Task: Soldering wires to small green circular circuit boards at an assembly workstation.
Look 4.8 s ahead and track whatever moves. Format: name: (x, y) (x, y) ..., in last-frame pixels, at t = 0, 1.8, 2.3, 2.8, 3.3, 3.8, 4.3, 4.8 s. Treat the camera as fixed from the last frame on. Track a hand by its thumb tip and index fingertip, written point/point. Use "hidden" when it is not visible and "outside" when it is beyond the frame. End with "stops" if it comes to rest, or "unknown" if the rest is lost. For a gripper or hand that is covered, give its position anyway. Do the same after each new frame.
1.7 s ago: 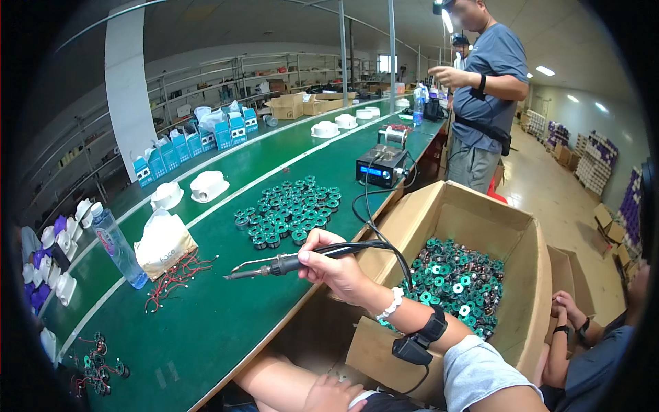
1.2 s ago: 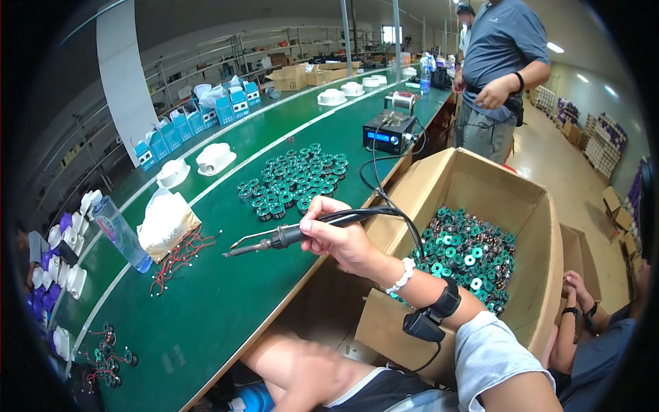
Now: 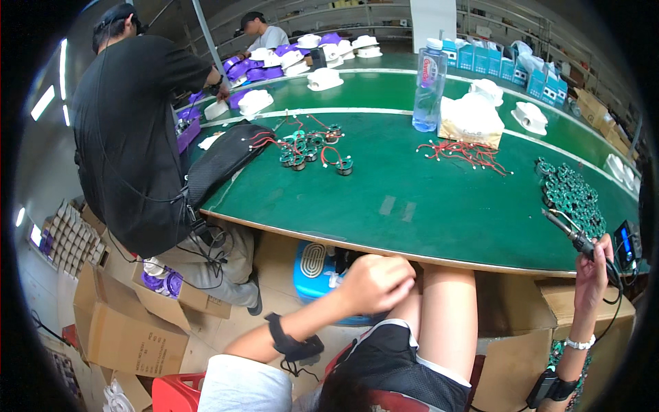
soldering iron: (580, 241) (573, 245) (582, 244) (571, 227) (578, 232) (587, 227) (591, 244) (592, 237)
left hand: (407, 282)/(408, 276) (299, 148)/(309, 122) (283, 119)/(293, 112) unknown
right hand: (600, 242)/(599, 251) (591, 249)/(592, 253) (599, 247)/(599, 250) (581, 228)/(582, 233) (581, 226)/(582, 232) (591, 226)/(590, 229) (607, 247)/(608, 253) (609, 238)/(609, 243)

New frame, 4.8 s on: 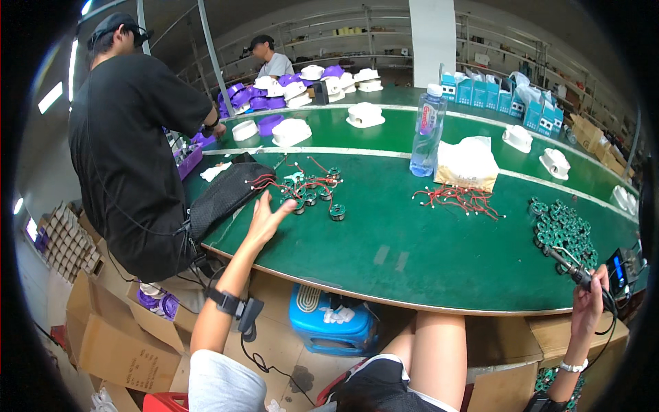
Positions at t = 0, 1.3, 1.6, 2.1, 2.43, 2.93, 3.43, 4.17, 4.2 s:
bunch of green boards with red wires: (309, 191) (323, 190) (322, 186) (323, 201) (323, 201) (326, 195) (323, 200) (310, 194) (311, 194)
left hand: (289, 202)/(270, 193) (338, 173)/(306, 154) (328, 159)/(314, 156) (332, 173)/(327, 174) (311, 179)/(302, 162) (336, 215)/(302, 172) (324, 170)/(320, 179) (301, 160)/(305, 174) (302, 160)/(306, 174)

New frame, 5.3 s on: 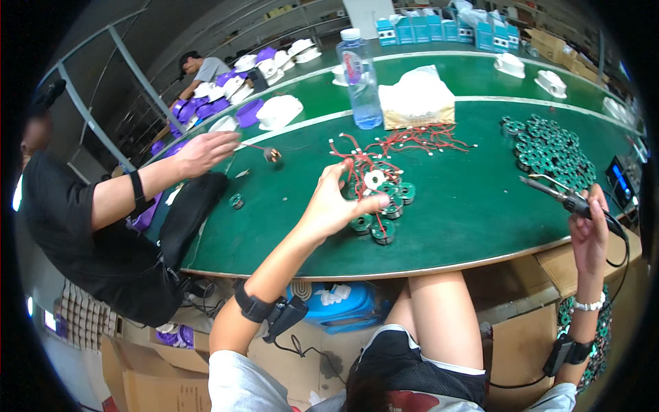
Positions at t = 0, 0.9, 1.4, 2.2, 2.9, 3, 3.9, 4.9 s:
soldering iron: (575, 204) (585, 201) (612, 187) (612, 189) (612, 184) (611, 182) (611, 192) (610, 194)
round green circuit board: (237, 202) (248, 202) (529, 214) (554, 199) stops
round green circuit board: hidden (259, 175) (259, 175) (259, 175) (259, 175) (259, 175) hidden (520, 172)
left hand: (379, 196)/(352, 165) (248, 205)/(240, 196) (528, 221)/(522, 197) (391, 172)/(393, 161) (252, 127)/(254, 127) (250, 158)/(251, 154) (385, 171)/(390, 159) (513, 177)/(506, 148)
right hand: (595, 198)/(593, 204) (606, 199)/(603, 206) (629, 194)/(626, 203) (629, 197)/(624, 192) (628, 201)/(621, 184) (629, 200)/(622, 182) (629, 200)/(622, 186) (629, 198)/(625, 202)

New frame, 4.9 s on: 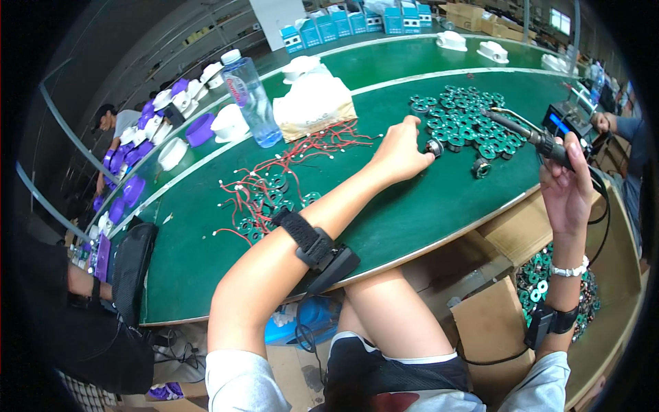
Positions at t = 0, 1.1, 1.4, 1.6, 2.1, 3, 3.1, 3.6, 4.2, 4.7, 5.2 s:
soldering iron: (546, 145) (471, 140) (467, 152) (470, 152) (456, 163) (441, 175) (442, 178) (454, 154) (460, 150) (436, 181) (431, 183)
round green circuit board: (433, 148) (439, 161) stops
round green circuit board: (312, 201) (341, 196) (337, 194) (338, 203) (332, 213) (355, 198) (353, 198) (356, 200) (360, 204) (356, 200) (356, 200)
red and black wire with white plug: hidden hidden (318, 195) (312, 202) (296, 219) (329, 192) (325, 192) (344, 194) (340, 192) (327, 200) (332, 181)
left hand: (427, 155)/(414, 127) (319, 181)/(313, 179) (314, 198)/(315, 190) (326, 205)/(332, 186) (311, 208)/(305, 194) (332, 195)/(322, 201) (326, 196)/(317, 203) (347, 205)/(356, 171) (358, 199)/(346, 198) (319, 206)/(320, 193) (324, 185)/(322, 181)
right hand: (573, 143)/(569, 149) (505, 129)/(488, 133) (484, 155)/(483, 137) (487, 156)/(484, 139) (483, 159)/(474, 150) (468, 165)/(470, 168) (466, 167)/(471, 171) (481, 147)/(483, 156) (488, 144)/(489, 153) (461, 164)/(468, 172) (455, 166)/(462, 175)

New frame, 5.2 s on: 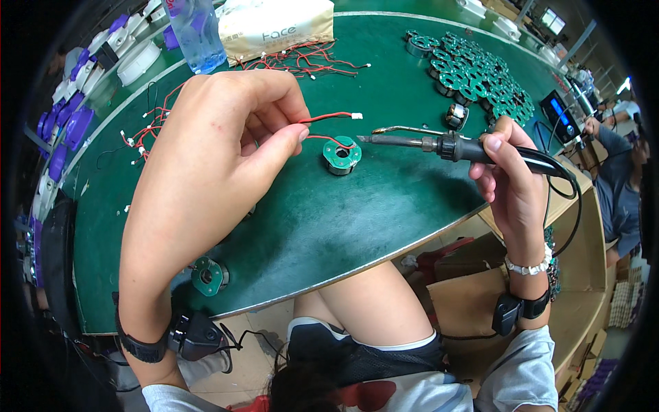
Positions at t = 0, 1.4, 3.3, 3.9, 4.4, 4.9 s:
soldering iron: (451, 147) (447, 148) (470, 120) (485, 115) (515, 108) (509, 117)
round green circuit board: (342, 154) (342, 154) (342, 154) (342, 154) (429, 112) (440, 105)
red and black wire with white plug: (307, 124) (312, 128) (291, 55) hidden hidden hidden
left hand: (291, 130)/(288, 123) (292, 136)/(289, 128) (267, 39)/(260, 44) (325, 233)/(305, 196) (445, 182)/(398, 145) (199, 207)/(198, 209)
right hand: (492, 133)/(497, 147) (488, 129)/(494, 149) (515, 116)/(518, 137) (528, 116)/(531, 137) (556, 116)/(547, 119) (552, 120)/(546, 131)

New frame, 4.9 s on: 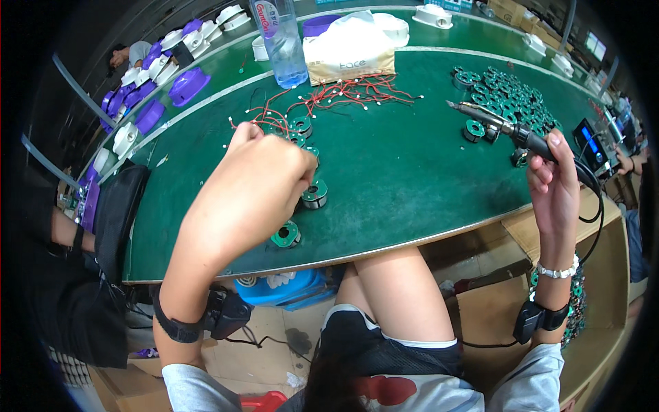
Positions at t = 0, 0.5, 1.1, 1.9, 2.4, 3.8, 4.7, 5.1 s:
soldering iron: (522, 136) (513, 138) (483, 166) (467, 167) (467, 168) (478, 155) (492, 146) (498, 143)
round green circuit board: (314, 193) (414, 162) (406, 159) stops
red and black wire with white plug: hidden (386, 145) (389, 132) (391, 132) (391, 132) (391, 127) hidden hidden
left hand: (288, 181)/(287, 182) (370, 135)/(375, 133) (373, 114)/(379, 108) (378, 112)/(383, 106) (378, 113)/(383, 107) (377, 107)/(381, 99) (287, 155)/(287, 145) (260, 170)/(237, 167)
right hand: (556, 135)/(553, 146) (546, 139)/(547, 154) (516, 151)/(523, 167) (499, 151)/(508, 167) (498, 153)/(506, 166) (509, 146)/(516, 163) (523, 143)/(523, 158) (526, 140)/(527, 156)

